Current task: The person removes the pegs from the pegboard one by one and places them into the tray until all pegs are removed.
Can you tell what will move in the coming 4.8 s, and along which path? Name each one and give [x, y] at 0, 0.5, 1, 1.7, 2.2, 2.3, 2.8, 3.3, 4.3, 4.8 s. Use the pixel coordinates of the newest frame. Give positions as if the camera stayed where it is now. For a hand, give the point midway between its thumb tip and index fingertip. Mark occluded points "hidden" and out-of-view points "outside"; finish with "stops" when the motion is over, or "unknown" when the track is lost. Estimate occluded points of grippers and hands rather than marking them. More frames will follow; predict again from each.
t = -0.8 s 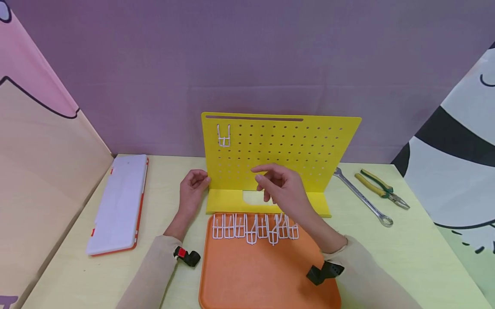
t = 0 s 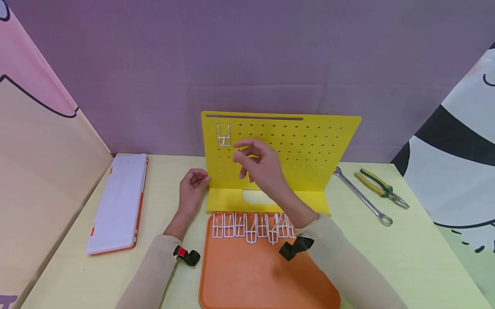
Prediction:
white wire peg hook: [224, 136] [224, 136] [223, 136] [224, 136] [235, 142] [239, 145] [261, 159] [280, 169] [304, 201] [309, 216]
right hand: [244, 151] [231, 144] [231, 144] [233, 147] [246, 152] [251, 153] [274, 164] [293, 173] [318, 200] [320, 211]

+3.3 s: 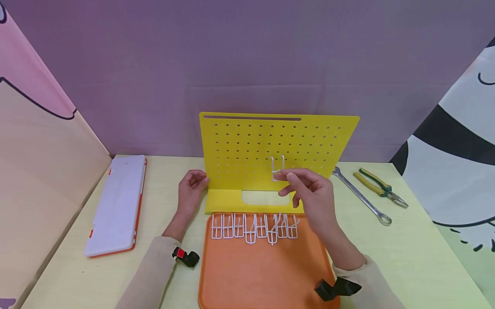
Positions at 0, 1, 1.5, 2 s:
white wire peg hook: [278, 169] [303, 201] [308, 216] [304, 226]
right hand: [292, 174] [317, 200] [319, 212] [315, 217]

